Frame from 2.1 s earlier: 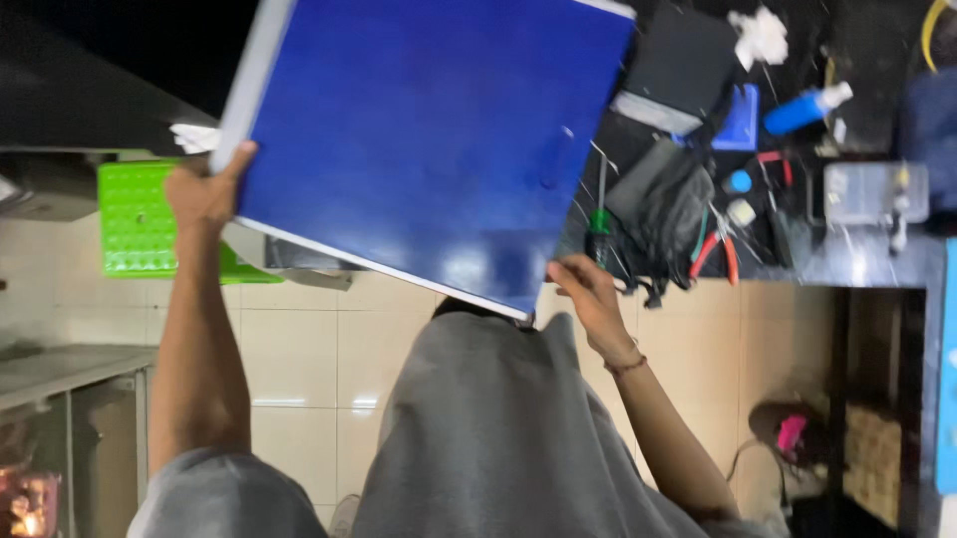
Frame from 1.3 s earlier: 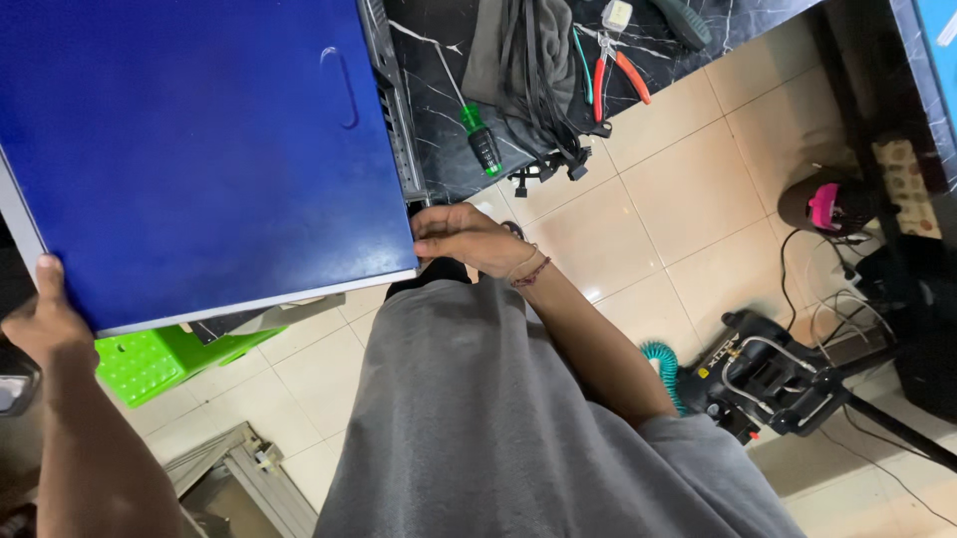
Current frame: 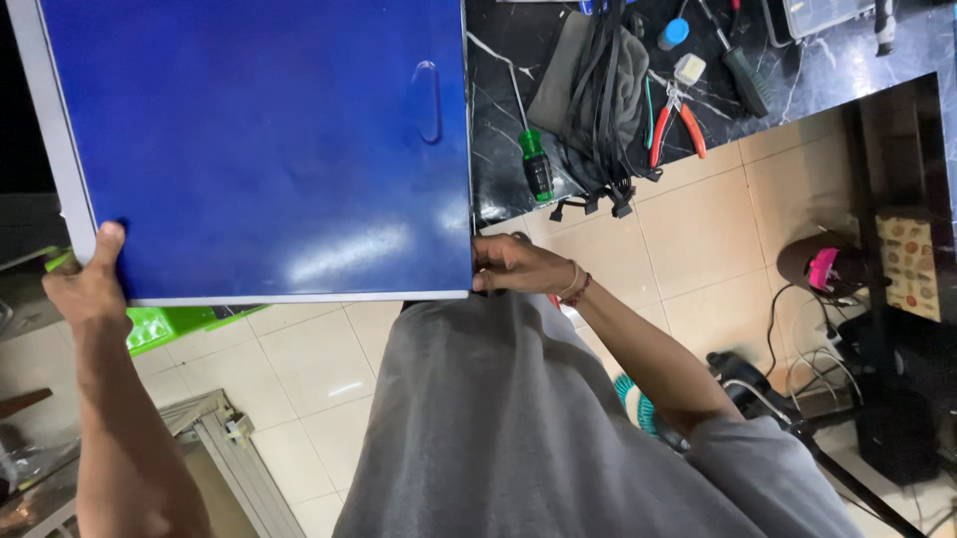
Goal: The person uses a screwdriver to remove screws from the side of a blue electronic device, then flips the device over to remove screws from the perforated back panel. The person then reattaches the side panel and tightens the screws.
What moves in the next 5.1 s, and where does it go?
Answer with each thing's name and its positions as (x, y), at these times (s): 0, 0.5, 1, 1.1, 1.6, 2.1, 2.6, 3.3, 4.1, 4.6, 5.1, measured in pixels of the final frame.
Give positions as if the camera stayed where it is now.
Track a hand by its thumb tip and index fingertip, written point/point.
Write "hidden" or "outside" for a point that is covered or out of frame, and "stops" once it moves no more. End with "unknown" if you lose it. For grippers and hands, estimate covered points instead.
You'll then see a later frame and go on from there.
blue side panel: (277, 134) (268, 128) (279, 159) (280, 163) (269, 154) (271, 144) (276, 131) (268, 89) (282, 122) (287, 129) (278, 128)
light grey computer case: (262, 138) (253, 132) (265, 164) (266, 169) (254, 160) (257, 149) (261, 135) (251, 93) (264, 118) (270, 124) (260, 122)
left hand: (112, 218)/(105, 232) (112, 218)/(111, 232) (109, 216)/(106, 219) (109, 213)/(107, 219) (100, 212)/(100, 208) (103, 212)/(113, 254) (125, 220)/(123, 258) (123, 222)/(129, 247) (142, 244)/(143, 258) (142, 248)/(143, 260) (148, 253)/(144, 266)
right hand: (468, 280)/(467, 278) (460, 252)/(467, 243) (469, 245)/(488, 249) (469, 246)/(485, 246) (449, 219)/(460, 206) (444, 194)/(455, 203) (449, 196)/(459, 199) (470, 137)/(479, 160) (449, 90)/(465, 104) (454, 88)/(485, 106) outside

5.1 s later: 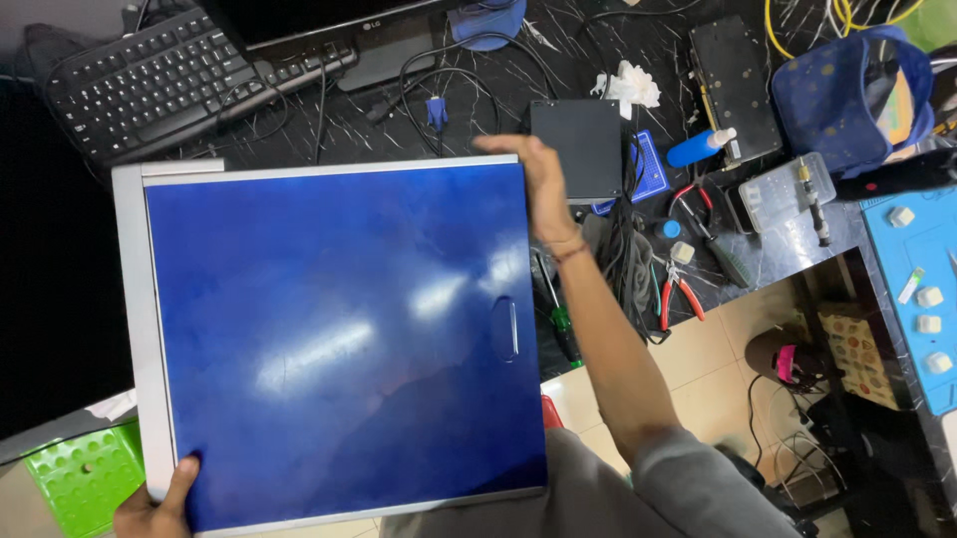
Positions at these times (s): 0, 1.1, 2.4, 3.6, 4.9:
blue side panel: (351, 344) (335, 318) (358, 321) (335, 304) (393, 339)
light grey computer case: (336, 341) (317, 311) (332, 324) (316, 305) (349, 338)
left hand: (192, 459)/(181, 470) (495, 166)/(458, 165) (192, 234)/(167, 231) (221, 235)/(148, 232) (191, 323)/(175, 322)
right hand: (537, 141)/(492, 149) (525, 127)/(478, 156) (416, 165)/(418, 166) (243, 207)/(256, 163) (563, 238)/(567, 230)

